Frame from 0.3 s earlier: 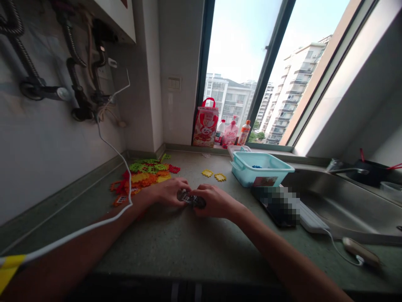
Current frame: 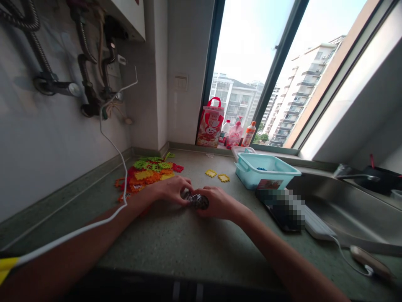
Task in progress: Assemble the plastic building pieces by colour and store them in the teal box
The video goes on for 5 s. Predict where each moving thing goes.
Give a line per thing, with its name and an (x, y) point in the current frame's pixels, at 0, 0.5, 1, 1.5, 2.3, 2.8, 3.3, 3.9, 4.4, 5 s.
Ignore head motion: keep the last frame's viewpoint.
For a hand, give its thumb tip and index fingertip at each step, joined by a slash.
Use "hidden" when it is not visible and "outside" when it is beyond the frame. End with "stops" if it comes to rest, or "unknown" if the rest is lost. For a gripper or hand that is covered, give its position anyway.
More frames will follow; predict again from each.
stack of grey building pieces: (202, 202) (203, 201) (220, 188) (220, 189) (214, 207) (217, 195) (205, 200) (213, 192) (265, 151) (260, 162)
grey building piece: (189, 196) (187, 186) (198, 201) (201, 204) (203, 202) (204, 201) hidden hidden hidden hidden
left hand: (188, 205)/(193, 199) (189, 195)/(190, 186) (196, 207)/(198, 192) (201, 219)/(202, 201) (203, 203)/(211, 193) (203, 208)/(202, 193) (194, 216)/(203, 184) (195, 204)/(200, 180) (195, 207)/(199, 181) (195, 208)/(197, 187)
right hand: (200, 213)/(193, 198) (202, 212)/(196, 197) (218, 198)/(210, 185) (217, 198)/(209, 184) (217, 219)/(205, 204) (215, 206)/(208, 193) (208, 215)/(197, 195) (216, 201)/(205, 186) (265, 160)/(261, 152) (262, 168)/(260, 167)

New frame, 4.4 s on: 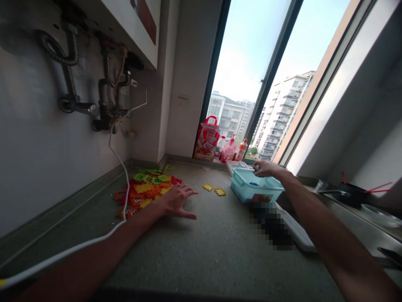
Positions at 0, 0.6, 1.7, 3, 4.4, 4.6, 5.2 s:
stack of grey building pieces: (256, 167) (253, 177) hidden hidden hidden hidden hidden
yellow building piece: (220, 192) (220, 192) (220, 192) (201, 204) (205, 201) stops
yellow window building pieces: hidden hidden hidden (164, 211) (181, 219) stops
left hand: (195, 221)/(198, 194) (195, 222)/(196, 201) (197, 214)/(195, 201) (159, 219)/(153, 215) unknown
right hand: (256, 175)/(253, 167) (254, 183)/(253, 181) (237, 173)/(235, 169) (200, 218)/(196, 200) (198, 226)/(192, 210) (199, 225)/(194, 208) (198, 214)/(194, 202)

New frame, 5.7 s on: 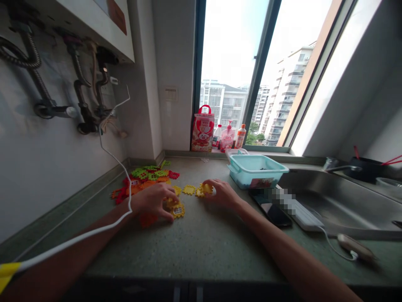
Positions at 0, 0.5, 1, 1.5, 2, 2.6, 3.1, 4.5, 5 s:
yellow building piece: (189, 190) (189, 190) (189, 190) (189, 190) (195, 190) (202, 196) hidden hidden hidden
small stack of yellow building pieces: (176, 190) (176, 192) (178, 192) (183, 199) (183, 200) (183, 200) (183, 200) (184, 191) (184, 192)
yellow window building pieces: (177, 211) (188, 213) stops
left hand: (173, 221)/(177, 204) (183, 199)/(184, 192) (179, 195)/(178, 194) (183, 205)/(185, 199) (195, 193)/(191, 188) (197, 187)/(197, 186) (177, 212)/(185, 196) (182, 194)/(183, 184) (183, 198)/(183, 188)
right hand: (208, 193)/(204, 185) (205, 197)/(203, 190) (206, 194)/(206, 189) (209, 194)/(205, 186) (211, 195)/(207, 188) (209, 189)/(206, 180) (203, 202)/(199, 194) (209, 194)/(206, 189) (209, 189)/(207, 185)

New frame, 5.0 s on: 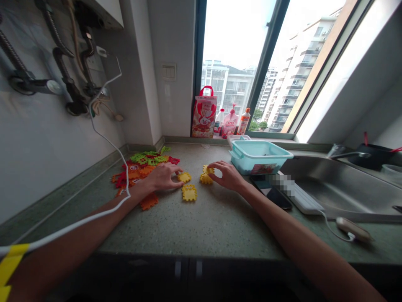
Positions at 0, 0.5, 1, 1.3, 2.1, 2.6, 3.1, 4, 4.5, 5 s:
stack of yellow building pieces: (207, 176) (201, 180) (207, 179) (203, 178) (207, 176) (206, 177) (205, 177) (207, 176) (205, 172) (195, 179)
small stack of yellow building pieces: (184, 177) (190, 181) (193, 183) (193, 182) (192, 179) (192, 179) (192, 179) (192, 180) (194, 181) (193, 185)
left hand: (183, 183)/(183, 174) (187, 187)/(194, 169) (186, 190)/(193, 171) (187, 187)/(193, 172) (186, 186)/(189, 172) (188, 186)/(185, 178) (187, 186)/(185, 178) (187, 186)/(185, 178) (188, 186)/(188, 179) (188, 187)/(189, 180)
right hand: (209, 174)/(207, 170) (196, 185)/(193, 179) (204, 183)/(202, 177) (197, 190)/(200, 188) (202, 179)/(202, 176) (208, 182)/(209, 174) (204, 182)/(207, 174) (207, 183)/(205, 172) (206, 179)/(203, 170) (197, 185)/(194, 173)

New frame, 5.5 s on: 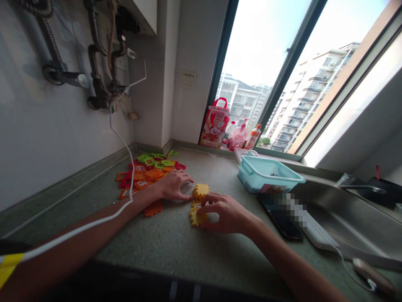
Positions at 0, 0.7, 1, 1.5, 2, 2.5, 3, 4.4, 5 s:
stack of yellow building pieces: (202, 191) (202, 191) (202, 191) (201, 194) (201, 191) (202, 190) (201, 190) (270, 157) (270, 173)
yellow window building pieces: (197, 216) (200, 216) (199, 218) (210, 187) (203, 188) hidden hidden hidden hidden
yellow building piece: hidden hidden hidden (172, 175) (172, 175) (172, 175) (172, 175) (172, 175) (190, 189)
left hand: (192, 199)/(194, 185) (190, 200)/(195, 183) (188, 198)/(195, 181) (196, 203)/(197, 181) (198, 201)/(199, 184) (193, 200)/(189, 196) (189, 201)/(184, 196) (172, 173)/(172, 176) (188, 187)/(190, 187)
right hand: (203, 227)/(199, 219) (207, 225)/(196, 214) (203, 229)/(196, 220) (210, 192)/(208, 184) (206, 191)/(203, 183) (208, 202)/(210, 198) (210, 200)/(211, 182) (265, 165)/(266, 161) (264, 165)/(264, 159)

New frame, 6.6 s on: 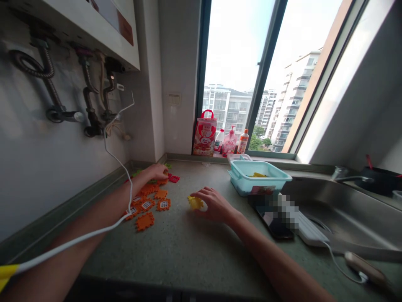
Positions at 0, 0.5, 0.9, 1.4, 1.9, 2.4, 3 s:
yellow building piece: (195, 202) (205, 192) (210, 189) (196, 198) (201, 198) (262, 155) hidden
yellow building piece: hidden (188, 179) (193, 197) (192, 199) hidden hidden hidden
right hand: (196, 212)/(190, 198) (203, 197)/(207, 190) (208, 193)/(208, 189) (193, 206)/(195, 198) (203, 204)/(198, 198) (256, 158)/(259, 154) (249, 142)/(250, 140)

